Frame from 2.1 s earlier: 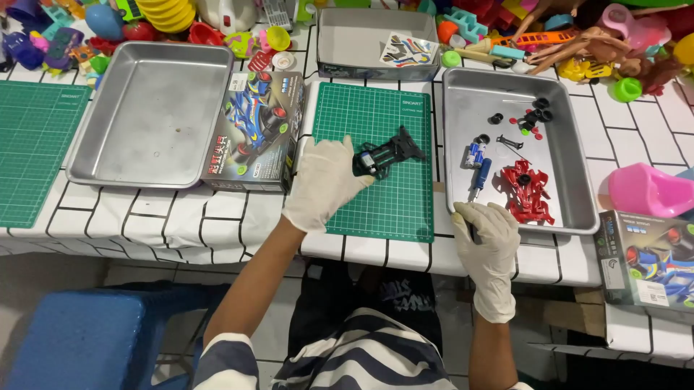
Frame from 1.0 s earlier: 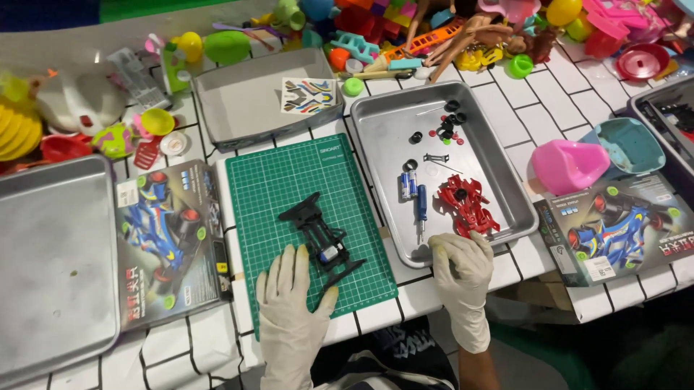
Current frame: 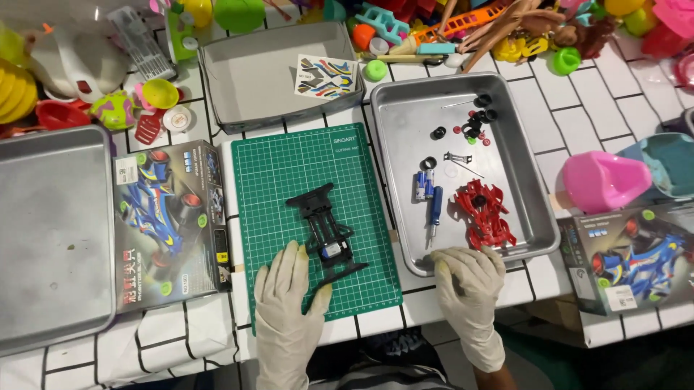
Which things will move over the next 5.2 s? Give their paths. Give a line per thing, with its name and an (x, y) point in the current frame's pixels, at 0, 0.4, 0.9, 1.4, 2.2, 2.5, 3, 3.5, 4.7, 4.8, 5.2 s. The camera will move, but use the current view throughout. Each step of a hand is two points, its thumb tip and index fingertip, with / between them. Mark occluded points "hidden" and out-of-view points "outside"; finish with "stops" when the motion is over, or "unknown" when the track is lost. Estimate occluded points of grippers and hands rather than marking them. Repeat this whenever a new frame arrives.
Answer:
red toy car body shell: (483, 214) (483, 214) (491, 206) (490, 206) (498, 215) stops
black plastic battery clip: (458, 158) (458, 158) (458, 158) (458, 158) (454, 152) (453, 162) (451, 181) (446, 196) stops
black toy wheel: (478, 202) (478, 202) (490, 206) (469, 206) (428, 204) stops
left hand: (328, 287)/(302, 249) (326, 289)/(301, 256) (332, 293)/(305, 263) (331, 295)/(306, 265) (319, 291)/(300, 265) (322, 291)/(299, 266) (324, 294)/(302, 267) (321, 297)/(305, 267) (332, 299)/(305, 269) stops
right hand: (440, 256)/(433, 257) (426, 230)/(448, 208) (478, 231)/(496, 204) (494, 205)/(494, 191) (465, 160)/(464, 148) (453, 184)/(454, 171) (468, 172)/(465, 153) (460, 196)/(441, 186) (454, 171)/(439, 151) (472, 155)/(467, 140) (476, 166)/(471, 166)

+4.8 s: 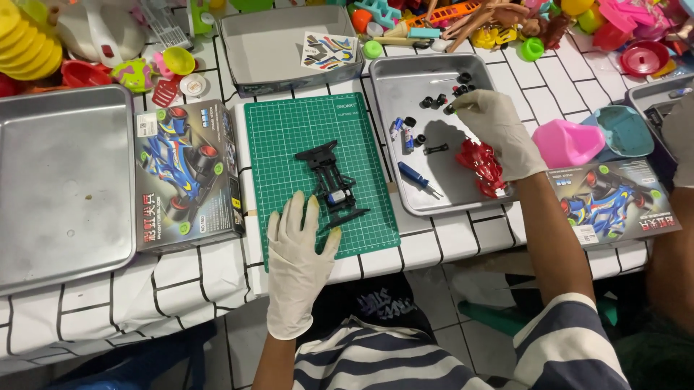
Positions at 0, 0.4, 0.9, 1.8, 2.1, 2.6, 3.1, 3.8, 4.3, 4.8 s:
black toy wheel: (449, 109) (451, 109) (451, 109) (442, 107) (440, 113) (431, 112) (430, 114) (425, 115) (437, 127) (437, 127)
right hand: (456, 115)/(452, 103) (459, 128)/(455, 130) (488, 94)/(475, 93) (451, 112)/(445, 105) (456, 110)/(454, 101) (441, 114)/(424, 111) (441, 109)/(426, 94) (426, 119)/(414, 109) (453, 116)/(438, 101) (446, 129)/(436, 116)

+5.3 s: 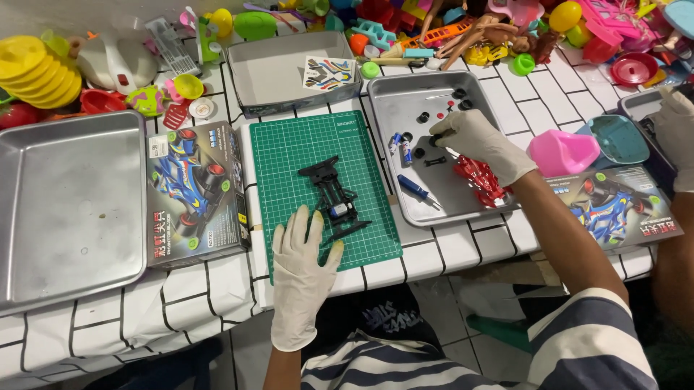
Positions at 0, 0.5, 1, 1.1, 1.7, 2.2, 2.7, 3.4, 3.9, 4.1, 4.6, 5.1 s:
right hand: (439, 142)/(431, 132) (440, 142)/(430, 135) (439, 143)/(436, 147) (441, 141)/(428, 138) (440, 136)/(434, 132) (441, 138)/(434, 139) (442, 138)/(432, 140) (421, 152)/(409, 152) (429, 148)/(414, 138) (435, 139)/(424, 124) (427, 140)/(419, 129) (433, 142)/(421, 132)

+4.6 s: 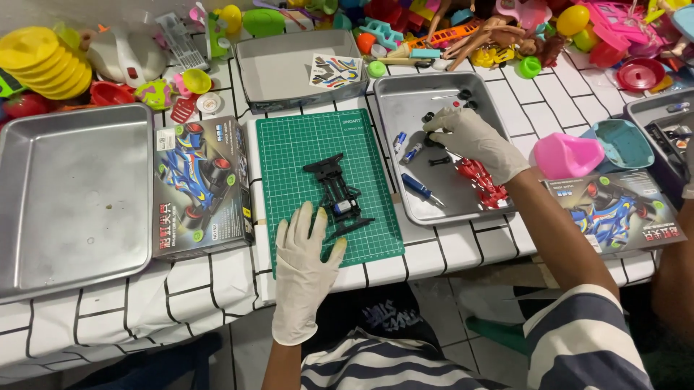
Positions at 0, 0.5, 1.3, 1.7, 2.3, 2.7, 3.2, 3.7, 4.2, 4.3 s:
right hand: (431, 139)/(424, 128) (437, 141)/(425, 131) (438, 143)/(424, 142) (438, 142)/(424, 144) (436, 137)/(424, 125) (438, 137)/(425, 132) (438, 139)/(430, 139) (439, 136)/(433, 142) stops

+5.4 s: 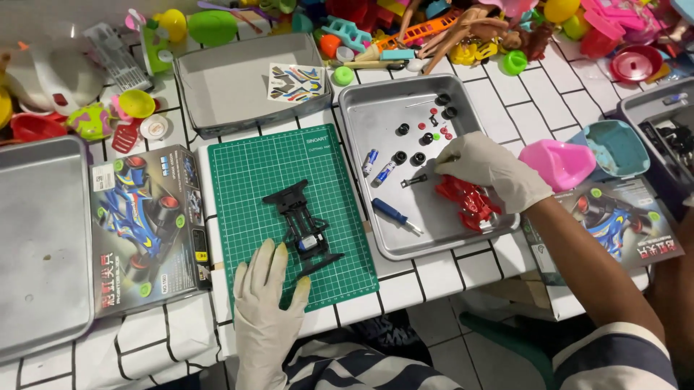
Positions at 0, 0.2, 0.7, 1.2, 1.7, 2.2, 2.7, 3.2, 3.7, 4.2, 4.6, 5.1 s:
thin metal axle: hidden hidden hidden hidden hidden (369, 290) (356, 295) (343, 299) (332, 303) (326, 305) stops
black toy wheel: (418, 159) (418, 159) (409, 146) (403, 143) (319, 269) (311, 269) (313, 285) (316, 285) (307, 298) (309, 304) stops
left hand: (304, 279)/(284, 248) (304, 282)/(282, 249) (299, 287)/(273, 249) (292, 294)/(265, 256) (321, 288)/(311, 257) (315, 274)/(309, 257) (329, 287)/(315, 267) (323, 292)/(318, 272) (323, 311)/(308, 293) (326, 315)/(309, 293) (322, 314)/(297, 292) (311, 303)/(295, 300)
right hand: (437, 169)/(435, 170) (430, 169)/(433, 173) (410, 157)/(404, 155) (406, 149)/(401, 144) (330, 268)/(327, 271) (347, 266)/(346, 272) (323, 294)/(327, 292) (327, 298)/(332, 282) (341, 305)/(334, 299) (337, 306)/(324, 298) (338, 303)/(326, 300) (350, 302)/(328, 302)

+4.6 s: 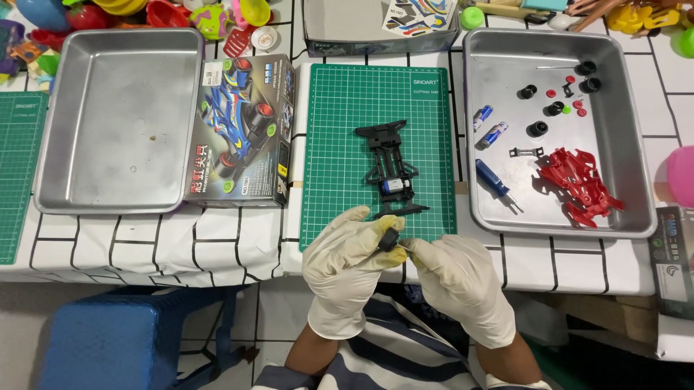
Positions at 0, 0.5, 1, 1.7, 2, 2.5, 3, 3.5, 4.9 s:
thin metal axle: (404, 247) (402, 248) hidden hidden hidden hidden hidden (405, 198) (417, 193)
black toy wheel: (388, 239) (385, 241) (392, 238) (387, 239) (383, 252) (377, 250) (378, 237) (402, 229) (430, 225)
left hand: (408, 249)/(390, 216) (405, 231)/(387, 223) (409, 238)/(395, 224) (382, 250)/(369, 211) (394, 260)/(385, 226) (391, 259)/(381, 234) (384, 246)/(378, 215) (406, 242)/(398, 213) (405, 203)/(380, 156)
right hand: (417, 250)/(411, 238) (430, 253)/(408, 245) (424, 246)/(403, 237) (413, 240)/(400, 234) (409, 245)/(402, 237) (406, 250)/(384, 241) (406, 247)/(393, 225) (394, 236)/(399, 214) (421, 225)/(420, 209)

